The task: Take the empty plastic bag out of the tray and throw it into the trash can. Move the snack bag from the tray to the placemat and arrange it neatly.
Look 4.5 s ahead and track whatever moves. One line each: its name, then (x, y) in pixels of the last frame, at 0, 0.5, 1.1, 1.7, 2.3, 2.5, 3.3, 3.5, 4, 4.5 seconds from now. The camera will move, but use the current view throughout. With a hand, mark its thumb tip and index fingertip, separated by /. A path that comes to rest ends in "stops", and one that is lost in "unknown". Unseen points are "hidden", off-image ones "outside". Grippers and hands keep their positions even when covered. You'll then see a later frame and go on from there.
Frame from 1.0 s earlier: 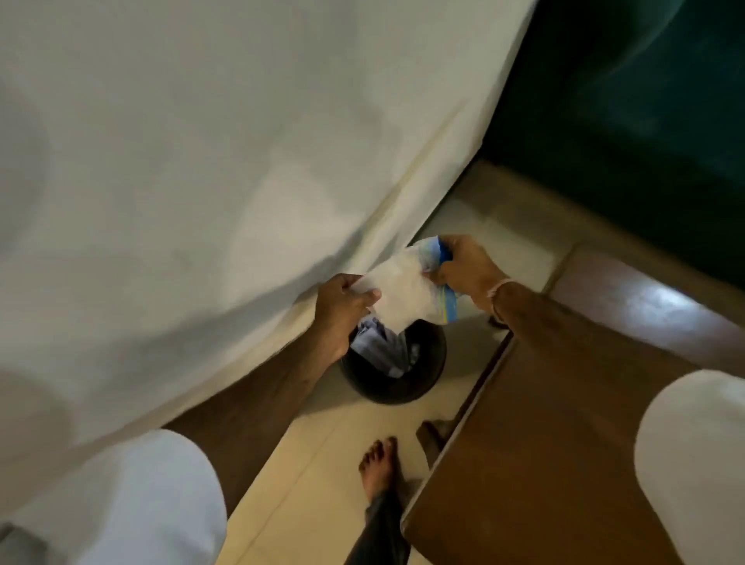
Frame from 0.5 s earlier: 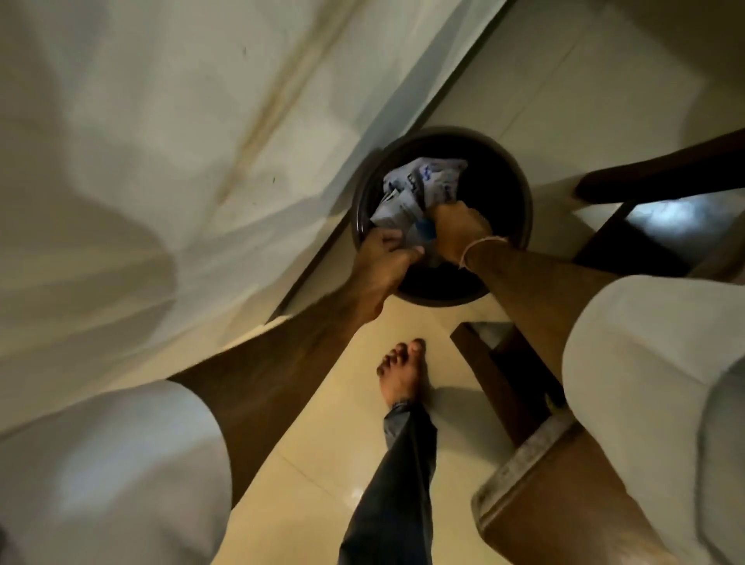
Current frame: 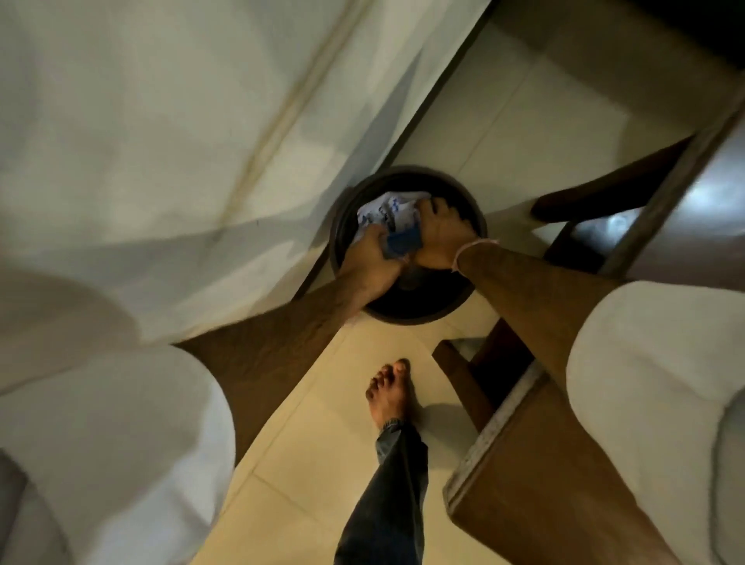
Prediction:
clear plastic bag with blue strip: (403, 243) (571, 280) hidden hidden hidden hidden hidden hidden hidden hidden

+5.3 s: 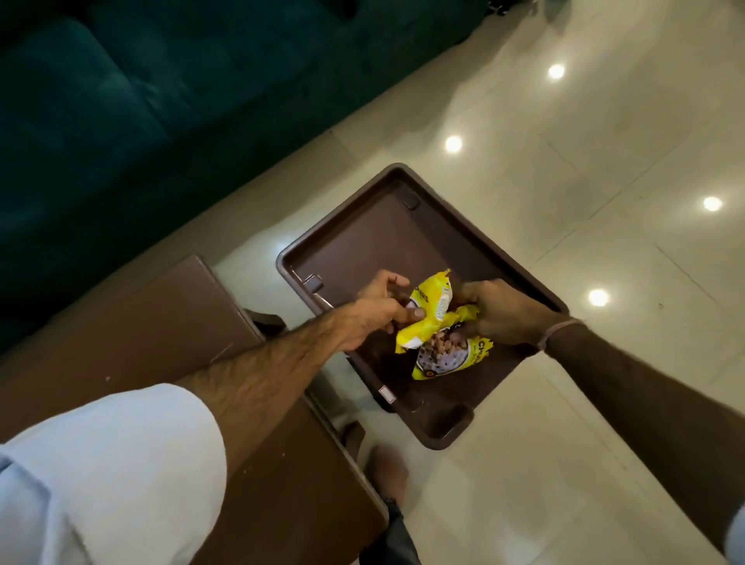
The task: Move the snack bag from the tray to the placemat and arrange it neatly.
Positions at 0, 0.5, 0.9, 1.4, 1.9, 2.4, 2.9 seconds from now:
yellow Zoff soya chunks bag: (426, 310) (298, 333) (147, 425) outside outside outside outside
yellow Zoff soya chunks bag: (451, 348) (387, 347) (223, 409) outside outside outside outside
left hand: (422, 318)/(413, 291) (304, 338)/(289, 305) (115, 440)/(164, 400) outside outside outside outside
right hand: (453, 338)/(444, 312) (381, 339)/(387, 320) (201, 380)/(183, 366) outside outside outside/(11, 545) (29, 555)/(40, 526)

